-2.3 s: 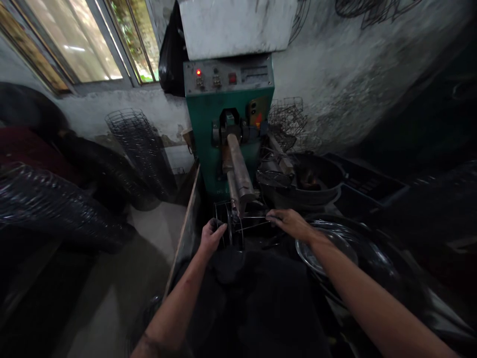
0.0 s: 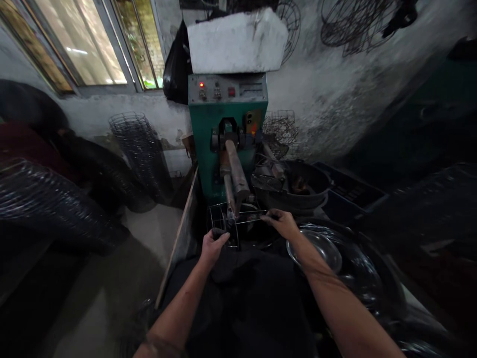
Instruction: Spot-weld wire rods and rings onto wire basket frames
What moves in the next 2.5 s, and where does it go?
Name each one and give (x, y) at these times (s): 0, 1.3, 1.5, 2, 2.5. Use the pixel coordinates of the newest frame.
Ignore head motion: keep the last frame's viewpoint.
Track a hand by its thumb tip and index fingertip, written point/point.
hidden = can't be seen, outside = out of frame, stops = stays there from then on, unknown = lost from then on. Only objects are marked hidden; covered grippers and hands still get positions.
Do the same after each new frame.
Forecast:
right hand: (261, 217)/(265, 220) (260, 212)/(265, 216) (260, 211)/(265, 215) (259, 211)/(266, 215) (276, 217)/(280, 219)

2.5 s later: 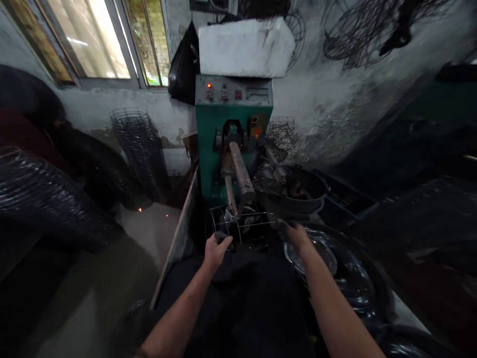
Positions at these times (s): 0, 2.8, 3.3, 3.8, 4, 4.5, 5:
wire basket frame: (234, 227) (209, 240) (212, 246) (219, 244) (219, 245) (225, 234) (227, 231)
thin wire rod: hidden (221, 224) (227, 242) (236, 233) (237, 242) (242, 232) (244, 228)
left hand: (232, 237)/(227, 243) (181, 255)/(173, 245) (188, 262)/(189, 256) (202, 258)/(200, 259) (205, 256)/(202, 261) (216, 236)/(209, 243) (223, 231)/(215, 239)
right hand: (277, 219)/(280, 222) (242, 231)/(239, 232) (250, 248)/(246, 245) (249, 237)/(246, 239) (252, 244)/(249, 247) (255, 234)/(252, 237) (263, 232)/(250, 230)

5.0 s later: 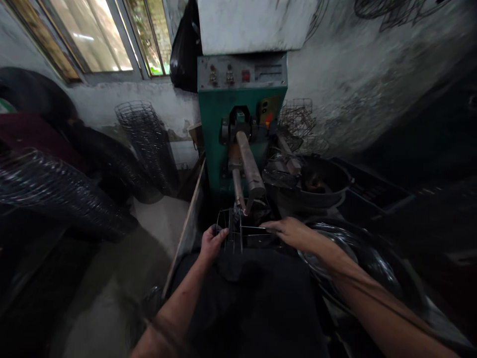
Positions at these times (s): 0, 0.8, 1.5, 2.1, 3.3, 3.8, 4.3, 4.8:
wire basket frame: (234, 230) (237, 223) (239, 220) (239, 221) (240, 221) (241, 221) (239, 229) (237, 230)
thin wire rod: (252, 227) (254, 216) (255, 215) (256, 213) (256, 213) hidden hidden hidden
left hand: (229, 230)/(222, 237) (232, 219)/(227, 226) (235, 217)/(231, 222) (235, 218)/(230, 224) (235, 217)/(232, 222) (242, 236)/(235, 235) (240, 244)/(234, 250) (236, 245)/(230, 251)
right hand: (273, 231)/(258, 228) (274, 220)/(257, 217) unknown

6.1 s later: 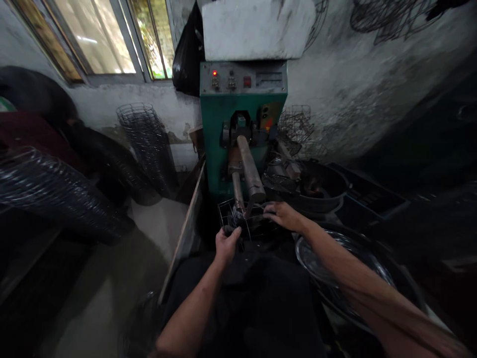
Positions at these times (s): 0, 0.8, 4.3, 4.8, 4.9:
wire basket frame: (239, 221) (233, 228) (274, 240) stops
left hand: (240, 228)/(234, 236) (227, 234)/(220, 240) (258, 273)/(255, 281) (250, 277)/(247, 278) (254, 282)/(251, 279)

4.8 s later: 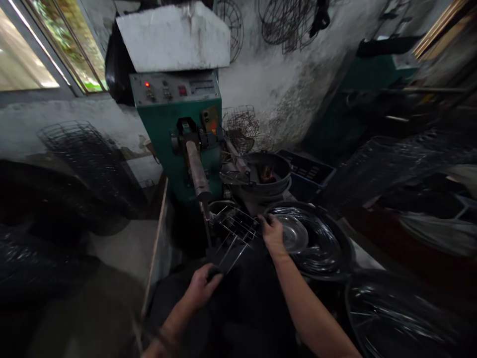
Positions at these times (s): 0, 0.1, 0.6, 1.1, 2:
wire basket frame: (237, 233) (237, 233) (238, 228) (239, 221) (222, 215)
left hand: (220, 274)/(219, 276) (224, 277)/(223, 275) (224, 254)/(224, 248) (222, 239)/(223, 234) (206, 233)/(209, 230)

